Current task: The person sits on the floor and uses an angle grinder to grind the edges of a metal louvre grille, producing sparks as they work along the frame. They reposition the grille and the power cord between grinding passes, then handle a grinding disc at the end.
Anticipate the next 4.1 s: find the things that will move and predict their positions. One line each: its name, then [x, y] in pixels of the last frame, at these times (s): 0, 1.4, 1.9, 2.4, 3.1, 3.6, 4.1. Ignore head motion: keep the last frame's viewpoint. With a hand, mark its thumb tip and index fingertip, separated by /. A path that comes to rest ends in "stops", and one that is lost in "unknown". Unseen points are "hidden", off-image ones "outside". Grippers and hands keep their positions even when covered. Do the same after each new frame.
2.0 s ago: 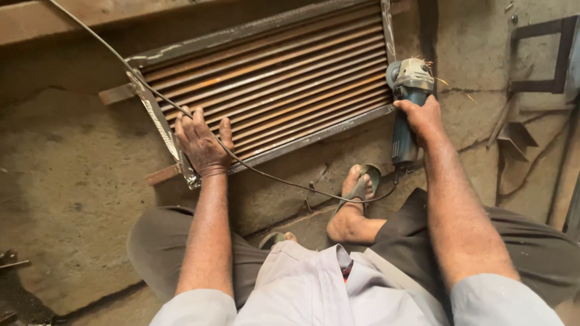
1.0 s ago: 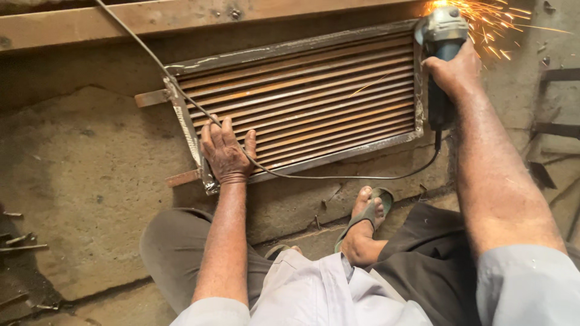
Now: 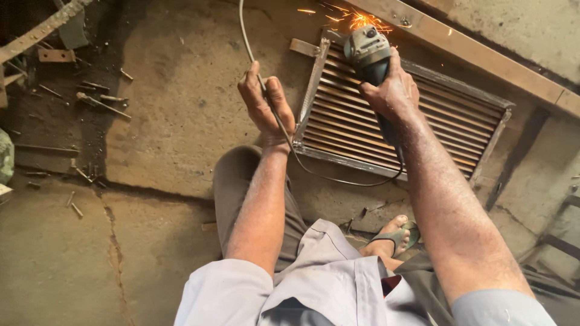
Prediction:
teal angle grinder: [377, 74] [362, 107] [348, 137] [339, 148] [412, 139] [394, 113] [424, 164]
left hand: [273, 78]/[255, 62] [262, 65]/[239, 54] [263, 65]/[243, 55] [253, 64]/[236, 53] [253, 63]/[240, 52] [246, 62]/[239, 51] [268, 66]/[254, 52]
right hand: [363, 86]/[400, 42] [357, 128]/[381, 75] [346, 159]/[360, 108] [341, 170]/[355, 119] [397, 144]/[416, 121] [382, 121]/[410, 92] [409, 168]/[442, 146]

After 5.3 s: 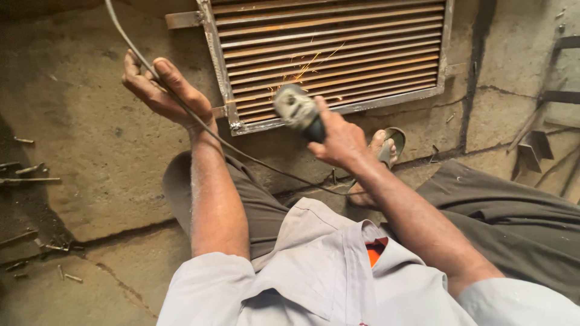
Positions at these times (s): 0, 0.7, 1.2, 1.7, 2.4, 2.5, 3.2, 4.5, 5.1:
teal angle grinder: [312, 123] [439, 106] [354, 116] [507, 34] [367, 34] [318, 62] [229, 100] [108, 157] [111, 167]
grinder power cord: [213, 134] [225, 125] [199, 119] [172, 119] [144, 165] [144, 166] [19, 91] stops
left hand: [153, 58]/[127, 44] [176, 55]/[144, 44] [167, 49]/[139, 42] [79, 90]/[108, 78] [117, 141]/[100, 134] [136, 144]/[112, 142] [268, 146]/[228, 108] [163, 163]/[135, 172] [168, 173]/[131, 177]
right hand: [314, 147]/[325, 96] [418, 107]/[452, 86] [343, 115]/[354, 88] outside/[501, 5] outside/[352, 1] [329, 22]/[292, 29] [256, 103]/[244, 92] [402, 85]/[400, 48] outside

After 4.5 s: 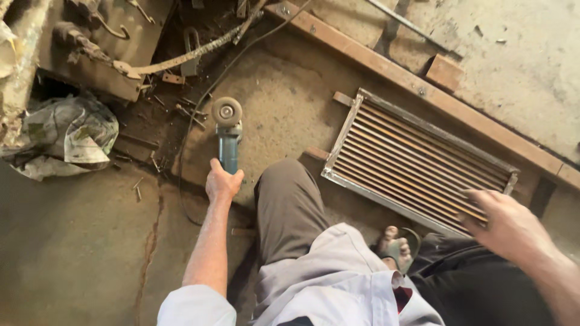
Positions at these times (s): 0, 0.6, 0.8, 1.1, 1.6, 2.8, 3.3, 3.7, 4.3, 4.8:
green grinding disc: hidden hidden hidden hidden hidden hidden outside outside [290, 146] [377, 152]
left hand: [241, 170]/[219, 163] [242, 177]/[218, 162] [221, 184]/[203, 171] [190, 136]/[176, 126] outside outside outside outside [284, 158]/[276, 151] [244, 155]/[216, 148]
right hand: [458, 217]/[465, 192] [373, 101]/[376, 78] [359, 80]/[369, 55] [349, 68]/[364, 45] [355, 90]/[371, 66] unknown

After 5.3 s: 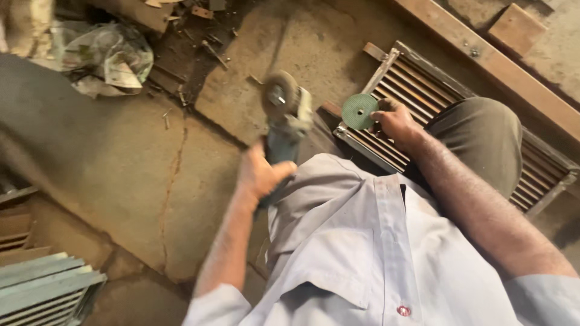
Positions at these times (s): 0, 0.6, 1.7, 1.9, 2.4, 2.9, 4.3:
teal angle grinder: [282, 140] [316, 156] [313, 235] [302, 246] [321, 212] [321, 207] [303, 219]
left hand: [291, 164]/[273, 139] [315, 182]/[291, 154] [315, 163]/[332, 165] [313, 158]/[331, 158] [360, 134]/[366, 140] [355, 134]/[366, 129] [334, 144]/[349, 153]
right hand: [371, 111]/[369, 105] [341, 155]/[334, 125] [337, 193]/[345, 153] [305, 206]/[322, 155] [355, 182]/[359, 133] [338, 165]/[337, 121] [353, 173]/[336, 149]

